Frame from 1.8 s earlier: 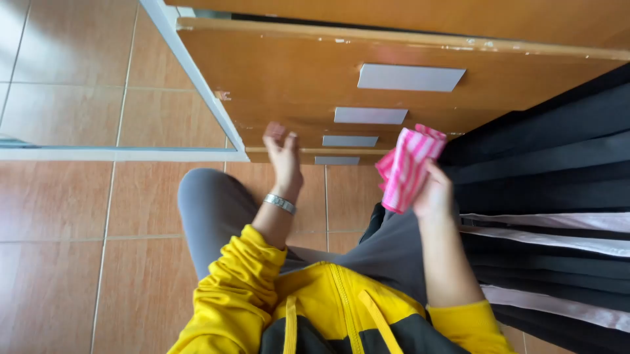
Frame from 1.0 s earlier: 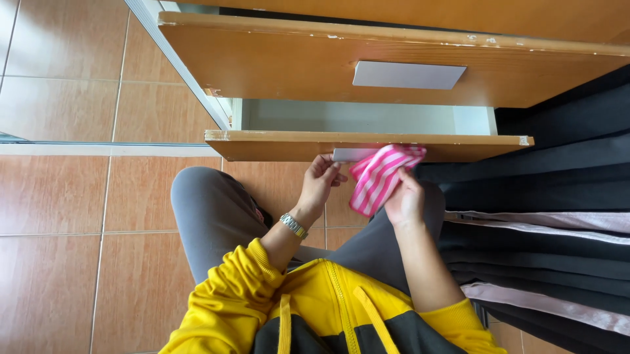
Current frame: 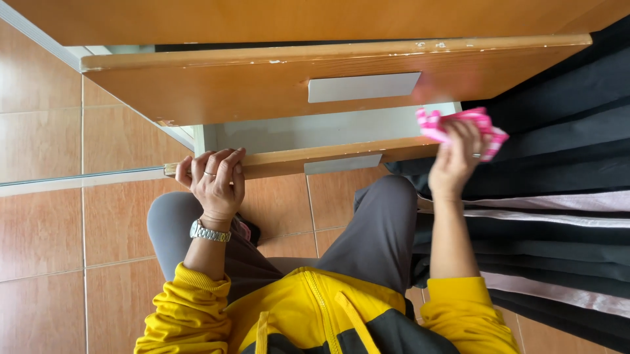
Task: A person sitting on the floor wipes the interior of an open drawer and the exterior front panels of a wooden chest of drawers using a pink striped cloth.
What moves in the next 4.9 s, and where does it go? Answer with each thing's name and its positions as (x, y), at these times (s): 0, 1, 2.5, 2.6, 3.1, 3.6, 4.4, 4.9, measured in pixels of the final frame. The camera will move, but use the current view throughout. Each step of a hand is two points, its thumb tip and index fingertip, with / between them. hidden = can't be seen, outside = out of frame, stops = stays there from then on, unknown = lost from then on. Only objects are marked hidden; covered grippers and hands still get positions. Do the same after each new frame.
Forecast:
pink and white striped cloth: (461, 131) (275, 155) (259, 209) (262, 169) (267, 159) (314, 161) (337, 161) (254, 161)
wooden drawer with white interior and silver handle: (337, 148) (334, 158) (327, 157) (327, 157) (331, 156) (333, 156) (328, 153) (323, 153)
left hand: (240, 163)/(242, 153) (220, 168)/(223, 143) (237, 186)/(232, 180) (215, 161)/(209, 144) (217, 157)/(215, 155) (214, 157)/(214, 156) (205, 158)/(212, 152) (176, 166)/(175, 154)
right hand: (442, 138)/(441, 123) (273, 176)/(252, 156) (278, 200)/(282, 193) (288, 158)/(294, 154) (261, 168)/(257, 139) (287, 165)/(269, 147) (310, 171)/(300, 157) (243, 168)/(220, 143)

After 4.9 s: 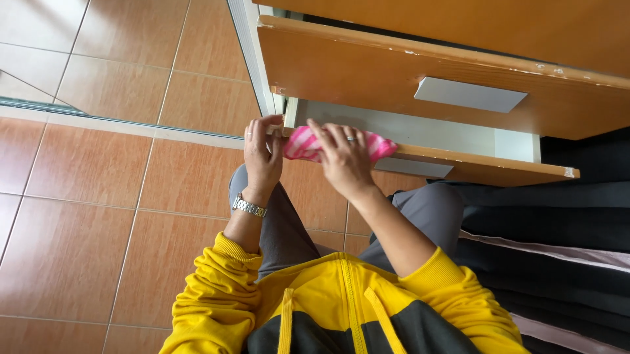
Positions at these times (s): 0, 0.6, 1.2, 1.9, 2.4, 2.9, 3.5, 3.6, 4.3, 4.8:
pink and white striped cloth: (335, 145) (496, 170) (425, 169) (437, 176) (291, 140) (417, 157) (533, 158) (498, 145) (414, 159) (506, 158)
left hand: (276, 132)/(279, 121) (277, 135)/(283, 128) (274, 137)/(283, 127) (272, 136)/(280, 125) (290, 136)/(280, 129) (275, 137)/(282, 125) stops
right hand: (320, 150)/(311, 121) (490, 167)/(493, 155) (412, 174)/(413, 163) (441, 183)/(441, 172) (277, 144)/(274, 118) (405, 156)/(401, 139) (541, 156)/(537, 152) (509, 146)/(507, 138) (408, 153)/(398, 138) (524, 161)/(522, 156)

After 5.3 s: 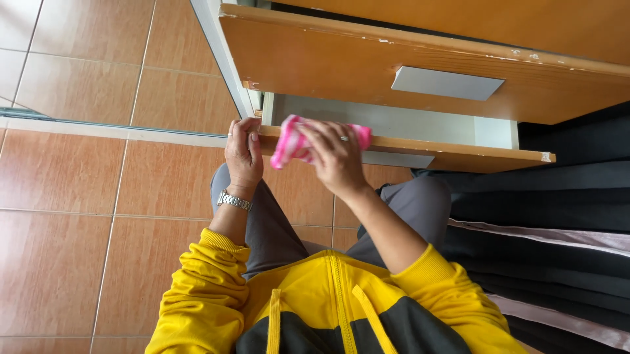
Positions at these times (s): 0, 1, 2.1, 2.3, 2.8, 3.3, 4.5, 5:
pink and white striped cloth: (315, 140) (360, 141) (517, 142) (531, 134) (413, 145) (430, 144) (463, 149) (511, 146)
left hand: (252, 133)/(258, 122) (347, 142)/(336, 136) (345, 133)/(341, 127) (347, 134)/(341, 127) (349, 144)/(343, 132) stops
right hand: (306, 143)/(296, 124) (350, 146)/(350, 126) (521, 138)/(521, 138) (561, 139)/(562, 145) (399, 143)/(400, 130) (417, 145)/(422, 132) (460, 144)/(464, 131) (517, 152)/(525, 143)

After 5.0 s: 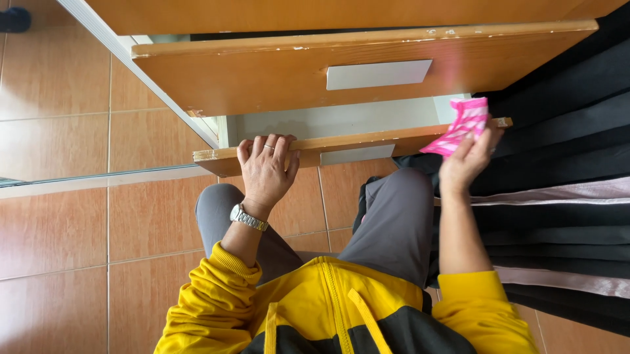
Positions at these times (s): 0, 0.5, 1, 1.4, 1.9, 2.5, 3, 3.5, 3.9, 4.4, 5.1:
pink and white striped cloth: (465, 128) (330, 149) (409, 142) (410, 156) (301, 170) (392, 160) (257, 177) (375, 167) (242, 178) (298, 171) (488, 145)
wooden drawer with white interior and silver handle: (354, 134) (353, 135) (352, 130) (355, 143) (350, 148) (338, 149) (334, 156) (334, 157) (338, 153) (338, 153) (346, 144)
left hand: (297, 152)/(291, 138) (296, 157)/(286, 145) (297, 154)/(288, 144) (298, 172)/(287, 161) (266, 142)/(264, 123) (226, 144)/(228, 138) (224, 147)/(207, 117) (225, 152)/(218, 127) (162, 162)/(158, 144) (209, 152)/(213, 138) (266, 149)/(262, 144)
right hand: (472, 134)/(478, 123) (330, 147)/(326, 135) (397, 145)/(407, 127) (400, 156)/(410, 144) (286, 166)/(285, 161) (387, 149)/(386, 154) (250, 176)/(248, 173) (368, 161)/(367, 163) (236, 184)/(223, 166) (288, 176)/(277, 160) (478, 140)/(497, 125)

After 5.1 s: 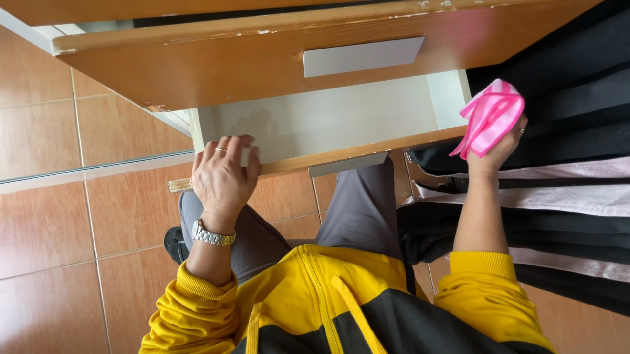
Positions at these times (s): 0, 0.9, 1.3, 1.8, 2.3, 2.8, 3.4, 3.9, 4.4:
pink and white striped cloth: (490, 120) (497, 84) (457, 103) (404, 125) (404, 128) (259, 134) (319, 111) (332, 107) (312, 94)
left hand: (251, 148)/(247, 142) (275, 177)/(266, 166) (274, 179)/(263, 169) (273, 180)/(265, 167) (271, 183)/(262, 171) (271, 187)/(261, 173) (265, 186)/(255, 171) (275, 124)/(273, 104) (269, 120)/(265, 102)
right hand: (479, 115)/(500, 98) (505, 84)/(507, 79) (458, 97)/(458, 88) (401, 130)/(397, 128) (402, 133)/(398, 135) (277, 140)/(269, 129) (324, 128)/(313, 110) (328, 126)/(323, 104) (310, 96)/(311, 95)

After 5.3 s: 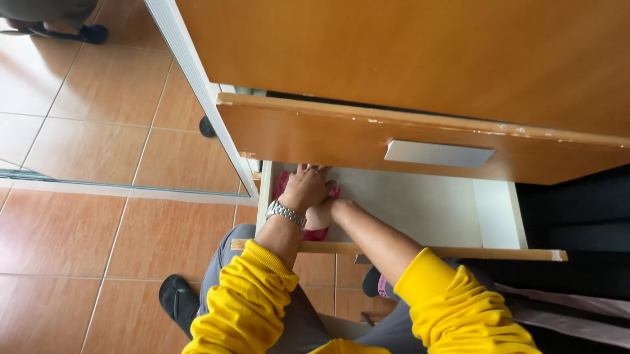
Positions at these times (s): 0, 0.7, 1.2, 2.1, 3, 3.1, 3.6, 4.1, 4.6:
pink and white striped cloth: (305, 206) (449, 207) (349, 229) (436, 203) (295, 209) (296, 202) (445, 202) (354, 193) (394, 182)
left hand: (332, 182)/(327, 168) (326, 192)/(323, 177) (327, 188)/(323, 172) (327, 179)/(315, 166) (323, 171)/(312, 169) (324, 174)/(312, 170) (329, 178)/(319, 164) (339, 179)/(328, 164) (339, 181)/(333, 164)
right hand: (294, 229)/(299, 211) (442, 200)/(451, 197) (336, 244)/(343, 225) (414, 200)/(431, 185) (295, 224)/(302, 212) (300, 216)/(310, 205) (427, 204)/(454, 183) (342, 212)/(345, 186) (386, 179)/(395, 174)

